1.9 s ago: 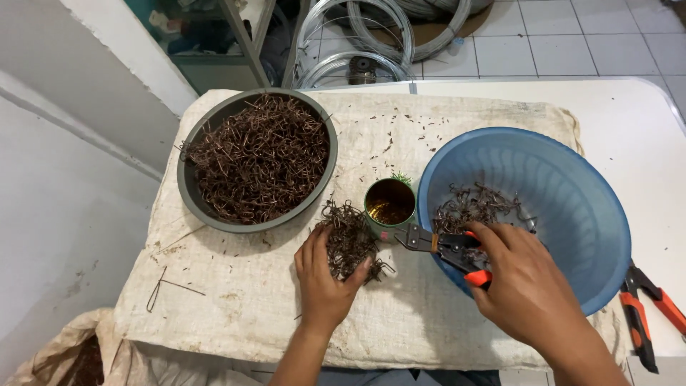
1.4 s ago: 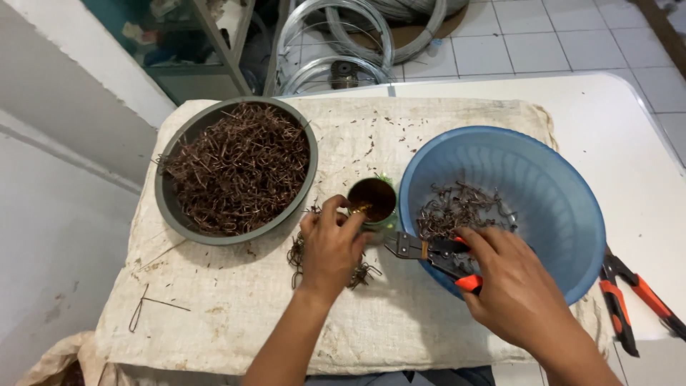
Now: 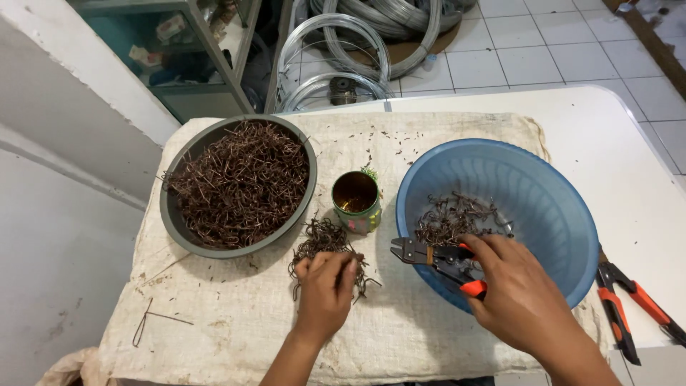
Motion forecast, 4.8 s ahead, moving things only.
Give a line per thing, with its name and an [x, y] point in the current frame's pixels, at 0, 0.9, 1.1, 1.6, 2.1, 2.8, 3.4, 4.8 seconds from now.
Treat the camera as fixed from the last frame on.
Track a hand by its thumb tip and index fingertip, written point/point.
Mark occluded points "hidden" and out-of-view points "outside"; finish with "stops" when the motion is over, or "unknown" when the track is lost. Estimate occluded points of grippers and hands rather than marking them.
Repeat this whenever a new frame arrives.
orange-handled wire cutters: [435, 257] [432, 264] [433, 263] [431, 264] [431, 265] [432, 268] [437, 264] [448, 265]
bent copper wire piece: hidden hidden hidden hidden hidden hidden [363, 236] [388, 254]
left hand: [353, 266]/[359, 261] [368, 281]/[364, 268] [354, 278]/[359, 268] [350, 261]/[348, 259] [349, 253]/[347, 255] [381, 252]/[358, 256] [377, 242]/[374, 241] [372, 239]/[388, 231]

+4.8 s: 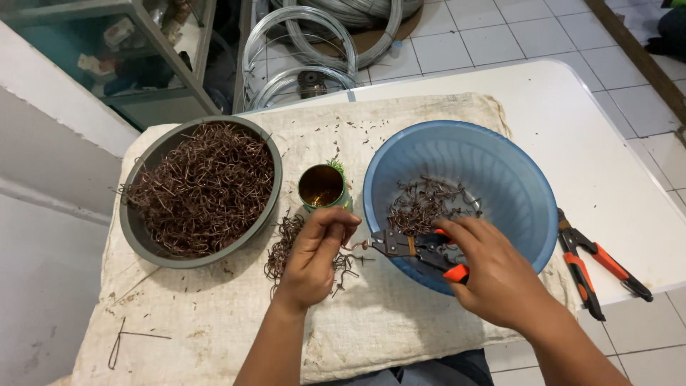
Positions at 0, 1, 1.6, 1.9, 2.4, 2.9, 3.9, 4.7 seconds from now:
orange-handled wire cutters: [418, 248] [410, 249] [386, 243] [376, 232] [410, 223] [430, 218] [424, 219] [417, 229]
bent copper wire piece: [354, 243] [356, 242] [342, 233] [330, 210] [310, 171] hidden hidden hidden
bent copper wire piece: hidden hidden hidden hidden hidden hidden [354, 258] [335, 241]
left hand: [338, 231]/[352, 221] [348, 231]/[359, 236] [317, 200]/[343, 231] [301, 188]/[331, 215] [312, 146]/[341, 157] [407, 225]/[410, 182] [357, 266]/[353, 249] [338, 247]/[348, 241]
right hand: [451, 279]/[435, 224] [428, 275]/[422, 226] [414, 262]/[407, 251] [411, 260]/[402, 240] [428, 256]/[428, 234] [438, 244]/[442, 230] [439, 247]/[441, 215] [445, 261]/[439, 220]

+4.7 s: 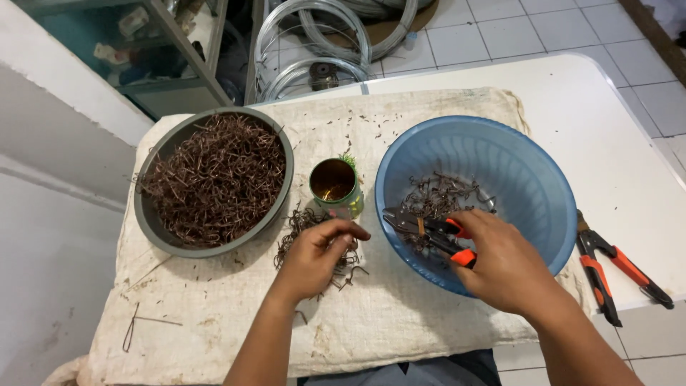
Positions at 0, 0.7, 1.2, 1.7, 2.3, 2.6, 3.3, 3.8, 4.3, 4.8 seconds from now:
orange-handled wire cutters: [428, 227] [412, 242] [410, 239] [391, 242] [393, 230] [412, 231] [429, 232] [432, 234] [450, 230] [442, 232]
bent copper wire piece: [344, 238] [352, 240] [356, 236] [347, 230] hidden hidden [331, 159] [336, 163] hidden hidden
left hand: [347, 244]/[358, 238] [337, 226]/[356, 242] [347, 222]/[357, 238] [323, 216]/[364, 219] [309, 183]/[338, 204] [306, 151]/[341, 155] [336, 145]/[347, 146] [334, 171]/[355, 137] [411, 217]/[420, 197] [360, 287]/[351, 288]
right hand: [456, 261]/[451, 219] [449, 270]/[436, 225] [447, 267]/[430, 217] [427, 267]/[418, 245] [427, 263]/[422, 245] [443, 264]/[436, 247] [449, 262]/[460, 258] [451, 263]/[465, 260] [459, 256]/[469, 253] [453, 259]/[461, 225]

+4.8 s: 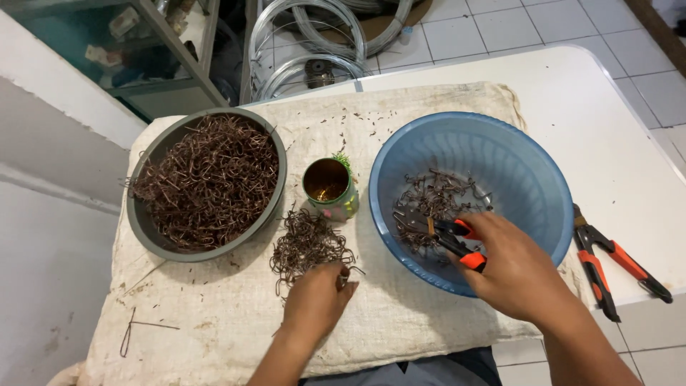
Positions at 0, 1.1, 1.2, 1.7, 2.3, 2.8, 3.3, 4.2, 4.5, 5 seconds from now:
orange-handled wire cutters: [437, 229] [417, 245] [418, 245] [417, 246] [417, 239] [410, 240] [404, 240] [392, 239] [402, 241] [429, 240]
bent copper wire piece: [349, 272] [356, 230] [359, 232] [356, 228] [357, 231] [358, 235] [350, 233] hidden hidden hidden
left hand: [356, 286]/[347, 287] [363, 240]/[366, 230] [366, 233]/[363, 223] [364, 214]/[363, 224] [341, 211]/[341, 196] [348, 215]/[366, 228] [335, 209]/[363, 215] [304, 179]/[323, 211] [260, 150]/[282, 162] [359, 153]/[359, 162]
right hand: [449, 258]/[457, 222] [438, 276]/[434, 245] [445, 277]/[437, 245] [450, 279]/[440, 233] [451, 271]/[443, 221] [457, 260]/[439, 212] [448, 258]/[433, 236] [428, 267]/[425, 251] [436, 270]/[432, 258] [442, 264]/[451, 256]

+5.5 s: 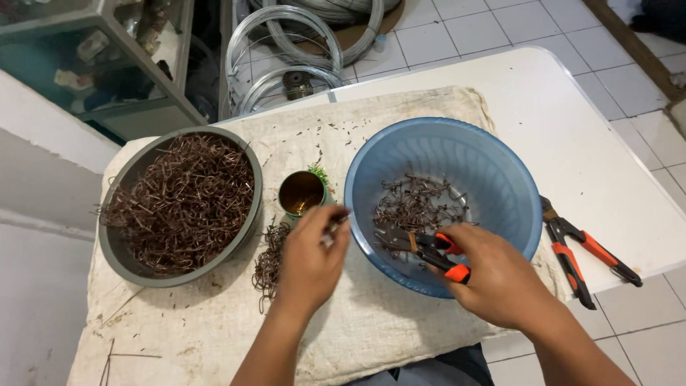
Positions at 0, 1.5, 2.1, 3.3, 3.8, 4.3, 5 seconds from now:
orange-handled wire cutters: [419, 244] [405, 248] [406, 252] [408, 253] [417, 242] [406, 238] [397, 241]
bent copper wire piece: hidden [326, 234] [348, 232] [371, 243] [371, 245] [344, 237] [341, 243]
left hand: [348, 227]/[351, 216] [337, 240]/[338, 233] [361, 233]/[361, 226] [375, 241]/[389, 247] [364, 238]/[372, 240] [321, 231]/[325, 232] [325, 237]/[328, 235]
right hand: [437, 271]/[436, 239] [442, 278]/[424, 234] [444, 284]/[429, 234] [411, 268]/[413, 265] [406, 255]/[423, 263] [445, 262]/[428, 212] [444, 254]/[423, 212]

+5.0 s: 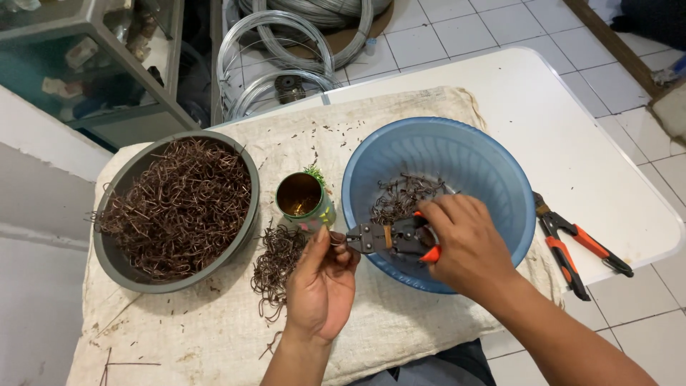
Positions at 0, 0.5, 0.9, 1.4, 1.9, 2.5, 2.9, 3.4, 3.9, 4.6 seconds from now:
orange-handled wire cutters: [394, 238] [375, 246] [361, 242] [391, 228] [411, 227] [430, 225] [413, 230] [418, 235] [410, 240] [411, 239]
bent copper wire piece: [340, 240] [314, 218] [292, 200] [265, 177] [296, 168] hidden hidden hidden hidden hidden
bent copper wire piece: hidden hidden hidden hidden hidden hidden [336, 257] [331, 251] [344, 251] [340, 230]
left hand: [324, 235]/[326, 233] [302, 215]/[328, 244] [276, 201]/[306, 228] [267, 156]/[293, 176] [319, 154]/[330, 165] [350, 231]/[361, 220] [333, 275]/[336, 263] [325, 235]/[325, 235] [334, 231]/[346, 233] [345, 229]/[355, 214]
right hand: [441, 249]/[420, 208] [410, 265]/[392, 240] [397, 263]/[388, 248] [415, 257]/[415, 244] [426, 254]/[428, 239] [437, 250]/[446, 231] [430, 258]/[430, 221] [442, 267]/[436, 225] [444, 272]/[432, 228] [432, 266]/[429, 227]

